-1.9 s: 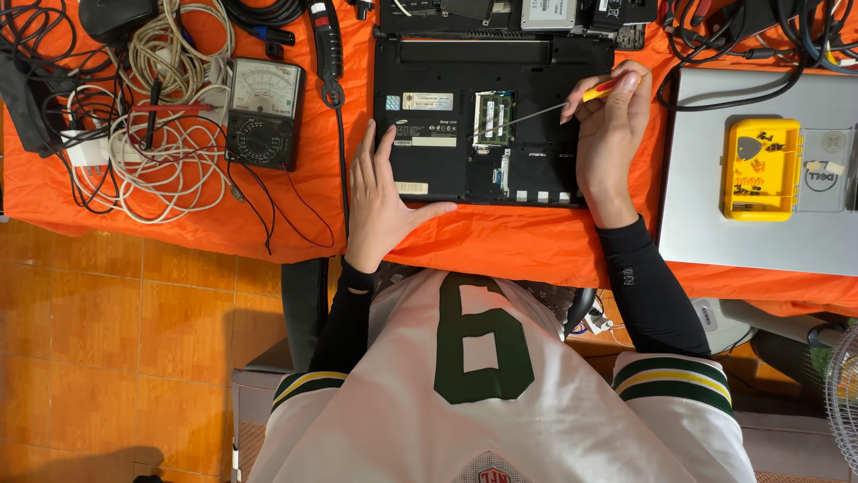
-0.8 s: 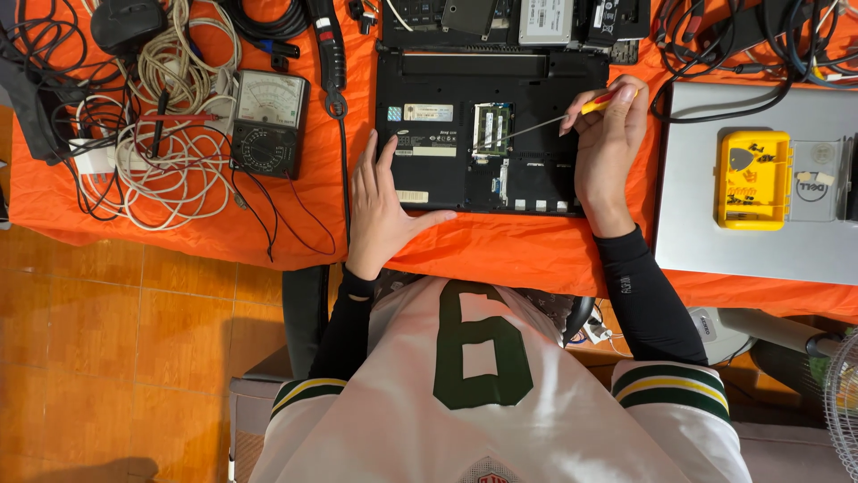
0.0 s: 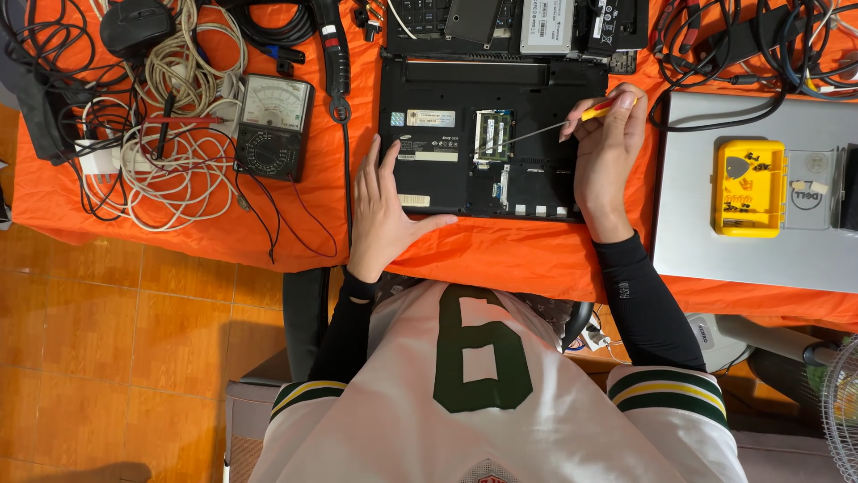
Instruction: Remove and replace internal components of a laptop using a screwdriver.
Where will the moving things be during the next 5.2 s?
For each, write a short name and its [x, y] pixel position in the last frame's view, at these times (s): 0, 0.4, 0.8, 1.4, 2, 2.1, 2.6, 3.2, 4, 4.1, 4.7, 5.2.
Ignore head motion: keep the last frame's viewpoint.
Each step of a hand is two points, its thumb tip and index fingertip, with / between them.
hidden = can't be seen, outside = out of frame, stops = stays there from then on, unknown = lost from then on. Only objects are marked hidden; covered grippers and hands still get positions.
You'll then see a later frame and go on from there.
right hand: [633, 96]/[611, 93] [634, 98]/[611, 95] [633, 97]/[611, 93] [633, 96]/[610, 95] [633, 95]/[612, 90] [634, 95]/[612, 91] [632, 95]/[611, 91] [635, 94]/[610, 94] [624, 102]/[607, 101] [618, 105]/[604, 105] [625, 93]/[605, 96] [624, 84]/[601, 85]

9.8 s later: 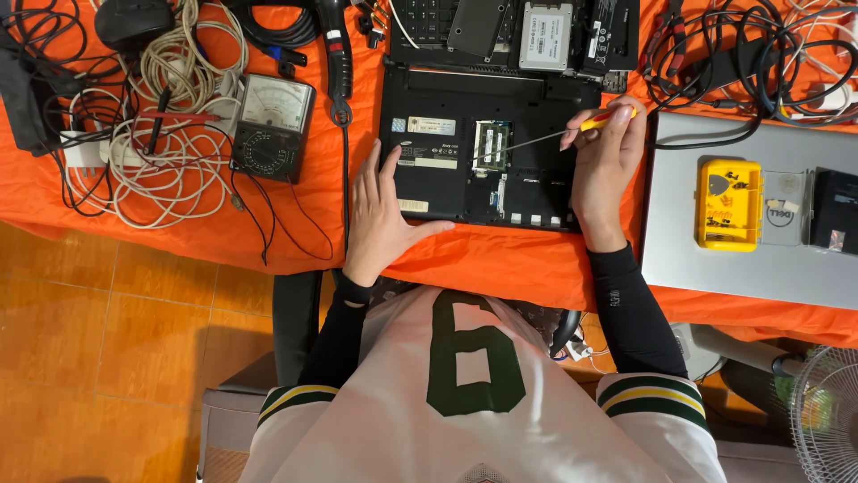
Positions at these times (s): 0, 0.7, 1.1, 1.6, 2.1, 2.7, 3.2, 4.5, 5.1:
yellow and red screwdriver: [572, 130] [569, 131] [569, 131] [570, 129] [569, 134] [565, 137] [545, 127] [492, 123] [488, 131]
left hand: [450, 227]/[393, 147] [451, 225]/[392, 145] [451, 224]/[392, 145] [451, 224]/[392, 146] [450, 225]/[391, 144] [450, 225]/[392, 145] [449, 224]/[390, 144] [451, 227]/[389, 150] [437, 90]/[403, 3]
right hand: [628, 110]/[608, 108] [626, 112]/[604, 114] [625, 111]/[603, 114] [624, 110]/[602, 113] [621, 117]/[603, 116] [607, 123]/[597, 122] [568, 116]/[564, 109] [486, 123]/[469, 99] [486, 134]/[464, 106]

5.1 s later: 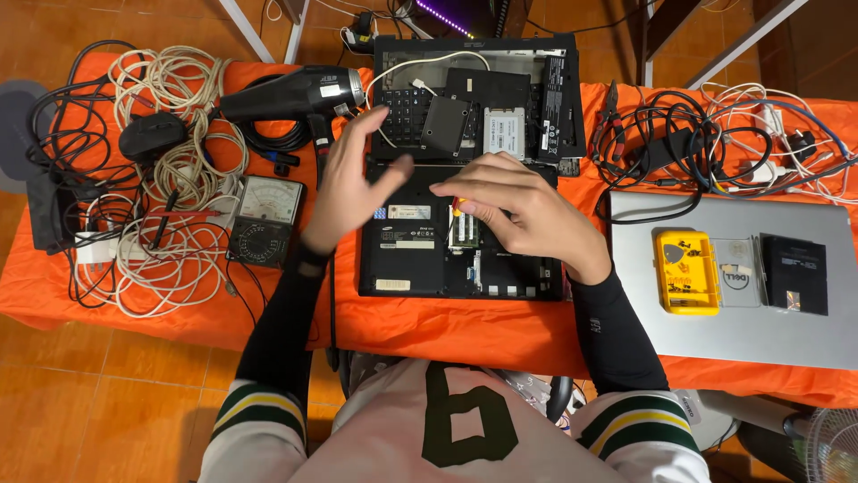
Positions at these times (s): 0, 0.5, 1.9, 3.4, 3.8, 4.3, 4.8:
yellow and red screwdriver: [459, 207] [456, 217] [448, 234] [452, 220] [454, 226] [464, 219] [468, 214]
left hand: [416, 176]/[385, 113] [415, 166]/[413, 142] [413, 171]/[412, 145] [395, 161]/[394, 135] [403, 165]/[404, 140] [404, 165]/[407, 141] [403, 166]/[407, 147]
right hand: [458, 209]/[437, 188] [462, 224]/[446, 209] [465, 239]/[448, 224] [460, 230]/[441, 211] [464, 228]/[448, 214] [469, 226]/[455, 208] [475, 225]/[457, 201]

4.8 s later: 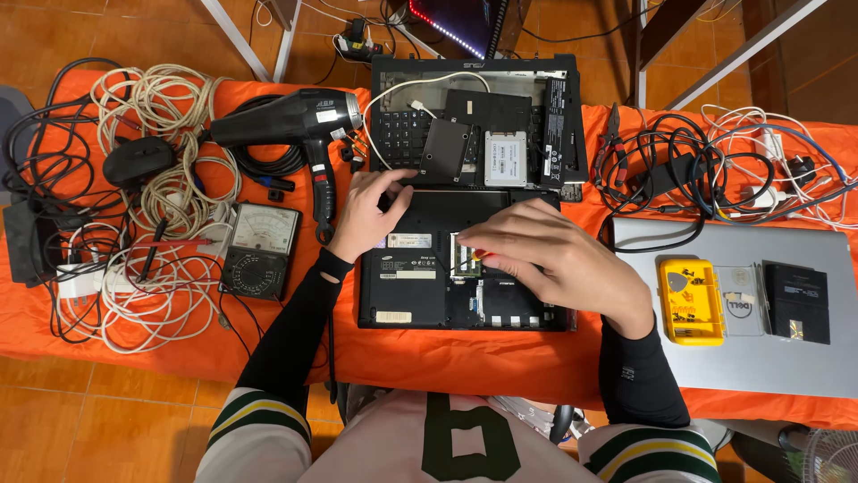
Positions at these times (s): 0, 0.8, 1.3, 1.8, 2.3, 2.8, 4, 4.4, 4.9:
yellow and red screwdriver: [480, 255] [477, 269] [480, 274] [480, 265] [481, 258] [477, 260] [471, 272] [475, 264] [475, 262]
right hand: [487, 267]/[469, 242] [495, 279]/[473, 262] [489, 286]/[468, 266] [488, 278]/[469, 257] [484, 275]/[469, 247] [484, 275]/[462, 250] [480, 286]/[459, 266] [481, 277]/[461, 256] [481, 277]/[459, 253]

